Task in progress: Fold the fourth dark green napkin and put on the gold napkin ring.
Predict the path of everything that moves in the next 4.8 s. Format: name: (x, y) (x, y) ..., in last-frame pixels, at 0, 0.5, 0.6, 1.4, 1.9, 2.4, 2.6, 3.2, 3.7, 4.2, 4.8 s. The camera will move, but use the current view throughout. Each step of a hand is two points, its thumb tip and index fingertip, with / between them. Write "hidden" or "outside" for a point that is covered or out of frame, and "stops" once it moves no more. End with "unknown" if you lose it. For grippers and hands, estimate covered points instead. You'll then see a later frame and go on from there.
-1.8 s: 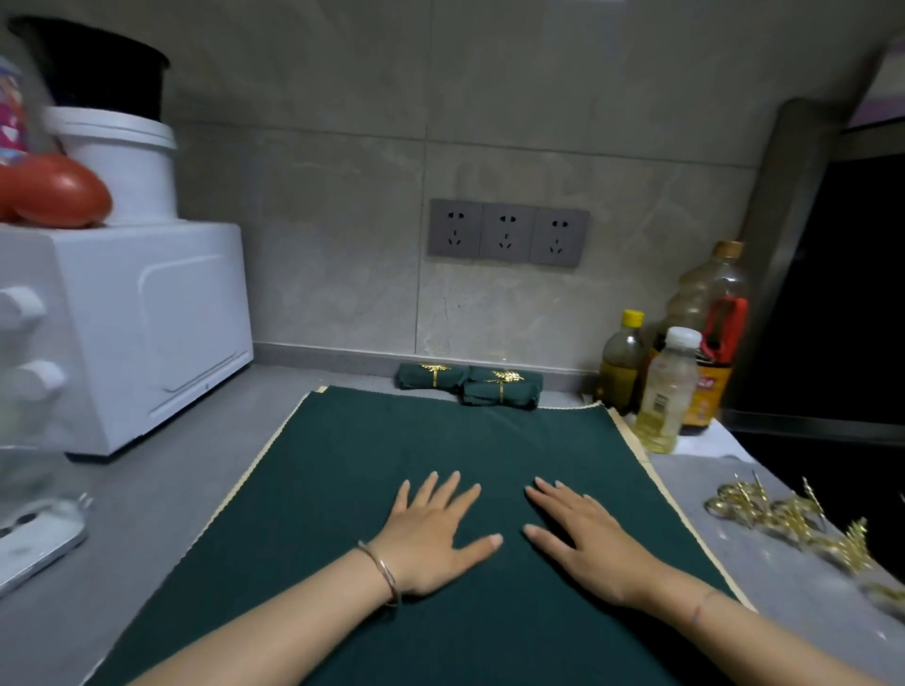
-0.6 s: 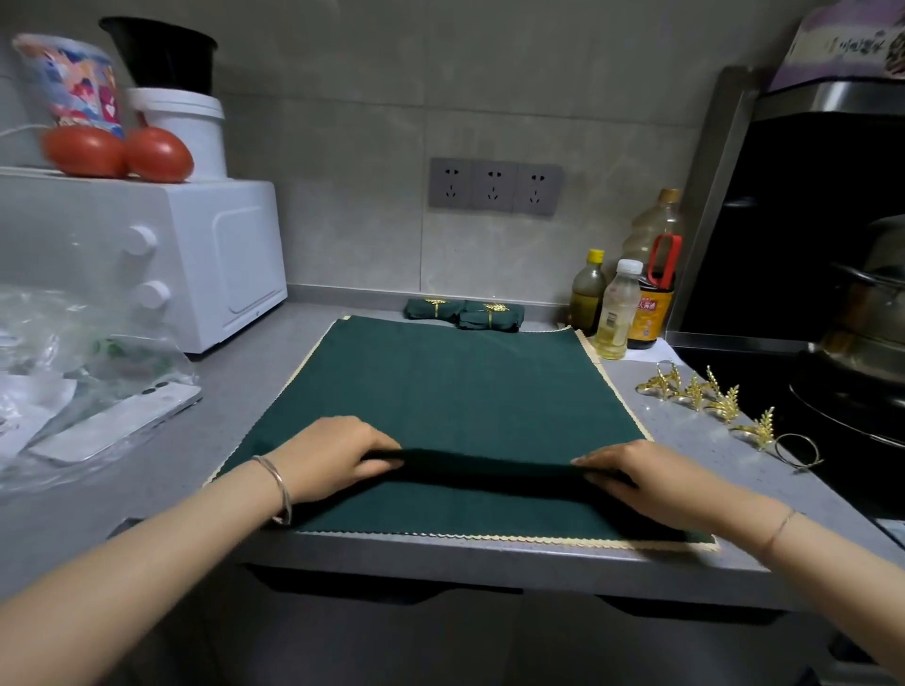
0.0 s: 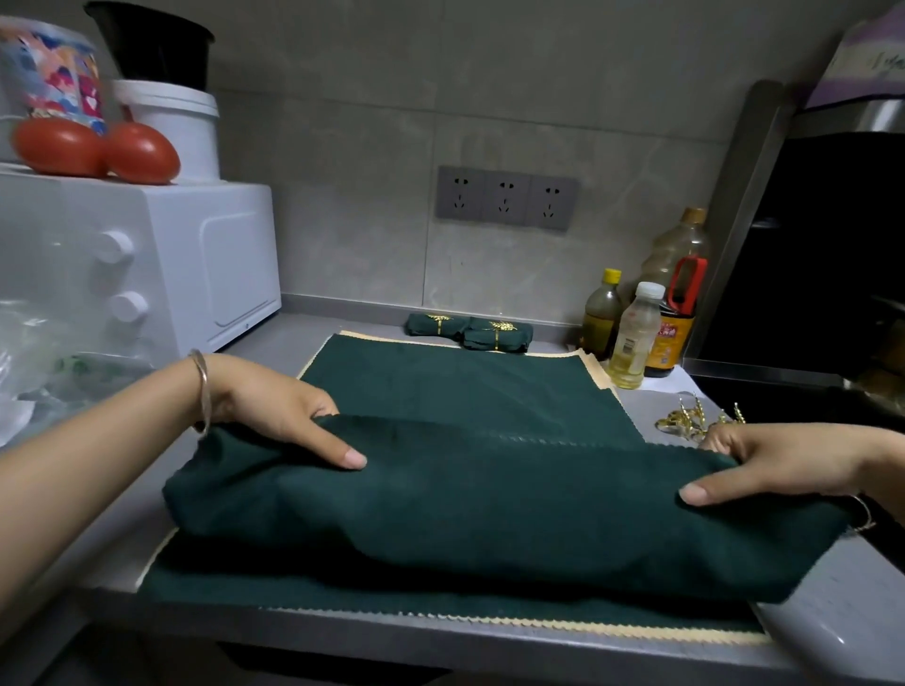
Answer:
dark green napkin: (488, 481) (477, 449) (477, 450) (468, 440) (469, 422) (462, 426) (463, 422) (466, 421) (486, 435) (491, 452) (483, 448)
left hand: (354, 472)/(328, 493) (392, 363)/(386, 367) (394, 359)/(389, 361) (418, 372)/(413, 352) (447, 438)/(440, 408) (390, 425)/(368, 396) (368, 421)/(344, 396) (423, 472)/(453, 440) (423, 439)/(415, 448) (402, 420)/(392, 420) (404, 402)/(404, 393)
right hand: (692, 511)/(691, 517) (579, 396)/(585, 399) (575, 394)/(580, 391) (559, 382)/(559, 362) (458, 435)/(455, 410) (569, 447)/(568, 419) (592, 446)/(597, 423) (574, 493)/(534, 454) (611, 471)/(612, 492) (588, 443)/(603, 446) (575, 431)/(577, 421)

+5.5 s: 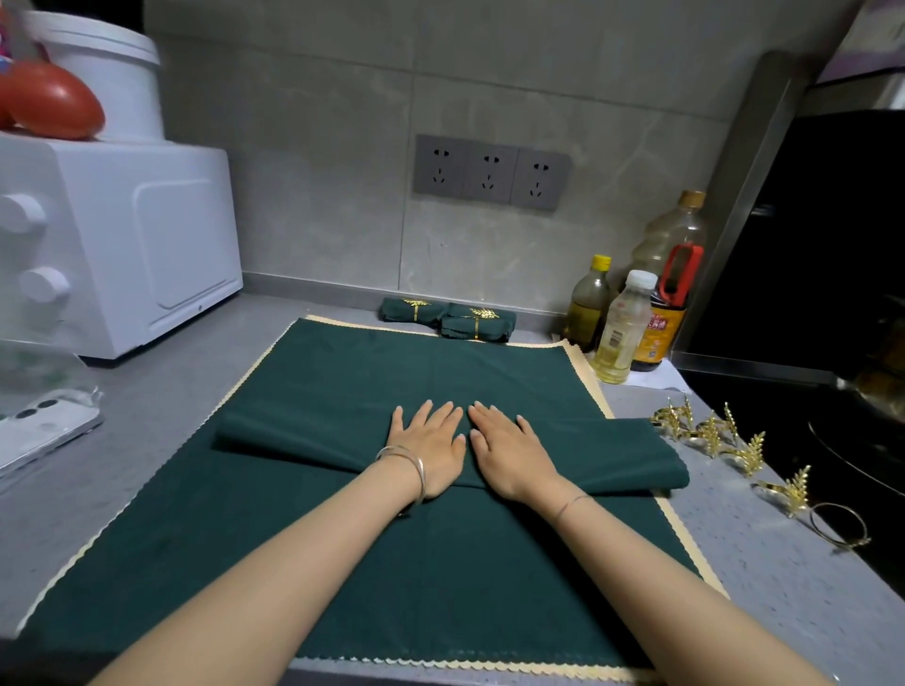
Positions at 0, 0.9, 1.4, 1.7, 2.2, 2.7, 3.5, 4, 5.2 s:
dark green napkin: (460, 446) (473, 450) (434, 447) (422, 442) (456, 442) (447, 442) (465, 540) (482, 443) (526, 449)
left hand: (460, 431)/(457, 401) (460, 433)/(450, 400) (369, 419)/(350, 390) (308, 403)/(280, 383) (429, 416)/(409, 402) (406, 419)/(382, 413) (509, 478)/(533, 453) (456, 417)/(454, 444) (491, 417)/(479, 424)
right hand: (474, 428)/(472, 402) (486, 427)/(490, 405) (478, 428)/(485, 403) (477, 429)/(484, 402) (426, 480)/(415, 450) (437, 470)/(431, 472) (504, 604)/(479, 580) (514, 468)/(502, 466) (543, 396)/(552, 413)

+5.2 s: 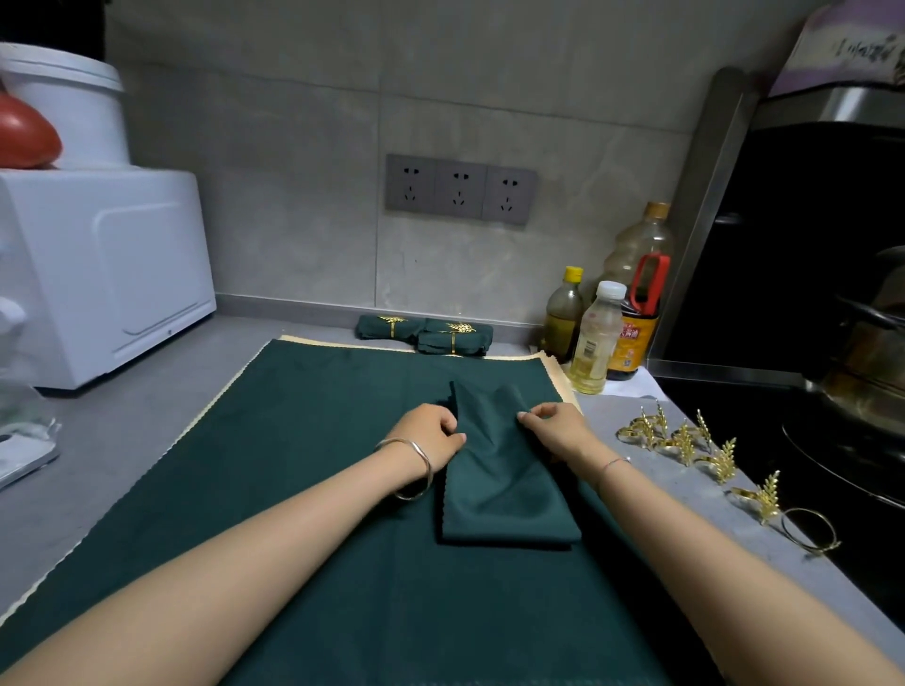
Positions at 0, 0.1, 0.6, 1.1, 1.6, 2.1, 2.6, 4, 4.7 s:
dark green napkin: (499, 464) (498, 465) (495, 462) (512, 466) (502, 459) (500, 530) (498, 540) (503, 484) (499, 487)
left hand: (463, 433)/(450, 441) (459, 437)/(447, 442) (452, 439)/(440, 438) (489, 444)/(471, 413) (511, 516)/(506, 469) (437, 548)/(505, 516) (426, 559)/(451, 546) (493, 481)/(490, 437) (465, 523)/(480, 466)
right hand: (516, 409)/(525, 426) (518, 403)/(525, 424) (535, 492)/(563, 514) (548, 493)/(566, 460) (556, 528)/(531, 471) (561, 640)/(512, 565) (569, 580)/(530, 550) (512, 488)/(519, 447) (544, 539)/(519, 478)

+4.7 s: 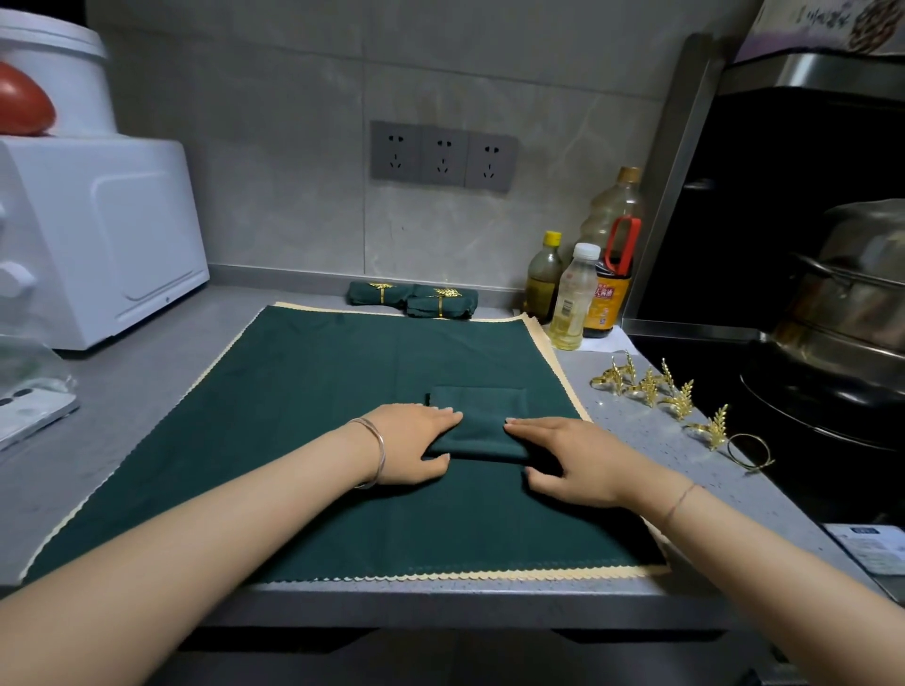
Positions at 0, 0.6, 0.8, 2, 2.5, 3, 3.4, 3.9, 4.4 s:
left hand: (453, 453)/(466, 407) (431, 450)/(453, 433) (437, 434)/(420, 443) (473, 407)/(471, 404) (459, 427)/(476, 404) (451, 439)/(471, 429) (440, 442)/(439, 432) (439, 416)/(437, 414) (473, 429)/(475, 418)
right hand: (522, 463)/(500, 416) (529, 456)/(519, 442) (519, 433)/(524, 446) (497, 429)/(489, 396) (488, 441)/(483, 407) (498, 458)/(493, 442) (511, 449)/(506, 436) (515, 423)/(510, 421) (514, 422)/(509, 421)

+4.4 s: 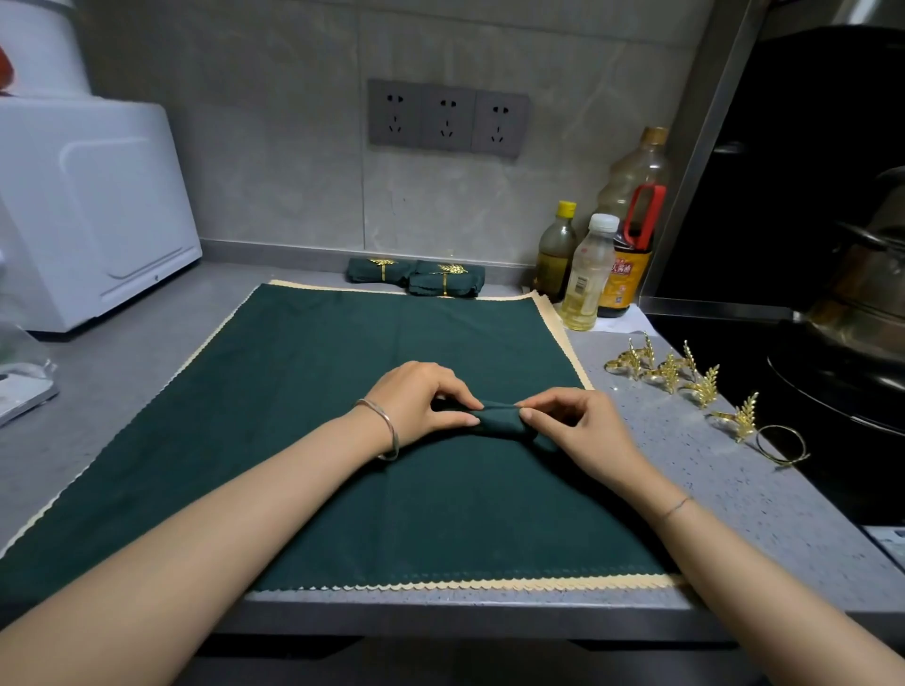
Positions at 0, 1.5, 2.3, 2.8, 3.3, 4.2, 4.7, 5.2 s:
dark green napkin: (495, 420) (615, 410) (548, 383) (447, 353) (445, 351) (459, 369) (456, 386) (473, 388)
gold leaf napkin ring: (781, 446) (781, 446) (694, 404) (521, 364) (526, 367) (488, 361) (487, 378) (484, 384)
left hand: (477, 419)/(480, 407) (626, 426)/(618, 403) (559, 398)/(554, 380) (461, 368)/(460, 341) (457, 366)/(457, 337) (474, 385)/(460, 347) (444, 409)/(445, 376) (468, 407)/(463, 365)
right hand: (522, 412)/(516, 411) (643, 422)/(646, 400) (686, 383)/(674, 395) (513, 330)/(503, 351) (503, 365)/(510, 342) (480, 387)/(486, 359) (474, 403)/(486, 377) (490, 409)/(495, 376)

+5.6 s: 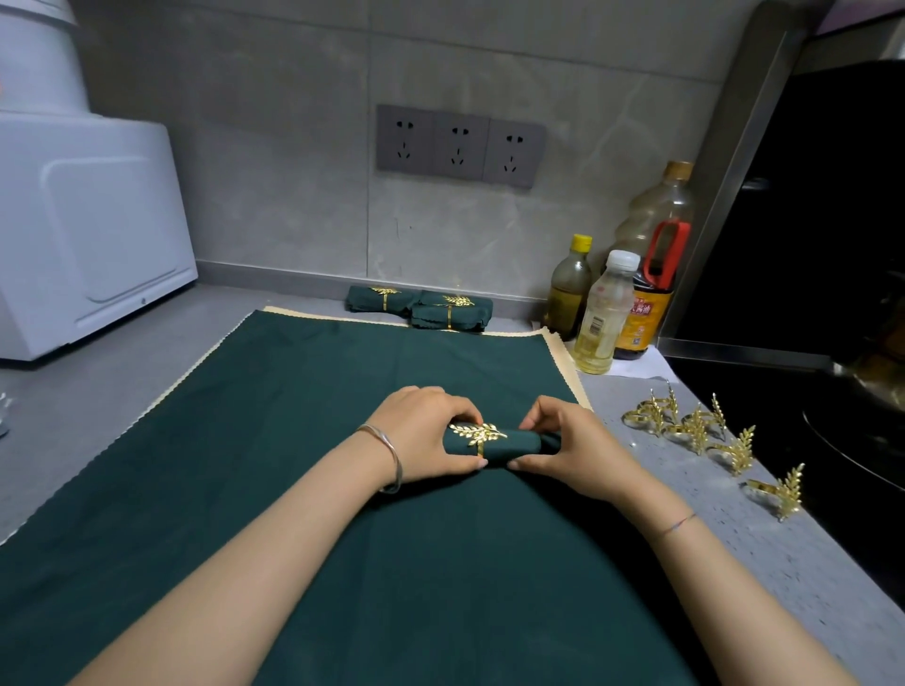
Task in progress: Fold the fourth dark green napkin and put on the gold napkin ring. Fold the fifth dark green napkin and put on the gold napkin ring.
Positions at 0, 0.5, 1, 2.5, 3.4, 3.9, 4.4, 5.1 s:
dark green napkin: (492, 443) (465, 439) (463, 437) (465, 402) (373, 302) (382, 302) stops
gold leaf napkin ring: (478, 437) (467, 431) (480, 432) (465, 392) (374, 294) (380, 295) stops
left hand: (492, 452)/(488, 413) (439, 459)/(442, 419) (442, 454)/(447, 425) (419, 408)/(410, 387) (344, 314)/(338, 297) (379, 318)/(353, 276) (394, 331)/(368, 303) (417, 476)/(417, 420)
right hand: (506, 467)/(525, 436) (470, 466)/(471, 409) (470, 457)/(477, 427) (508, 426)/(514, 399) (400, 328)/(412, 298) (399, 322)/(405, 301) (402, 325)/(411, 310) (455, 489)/(448, 428)

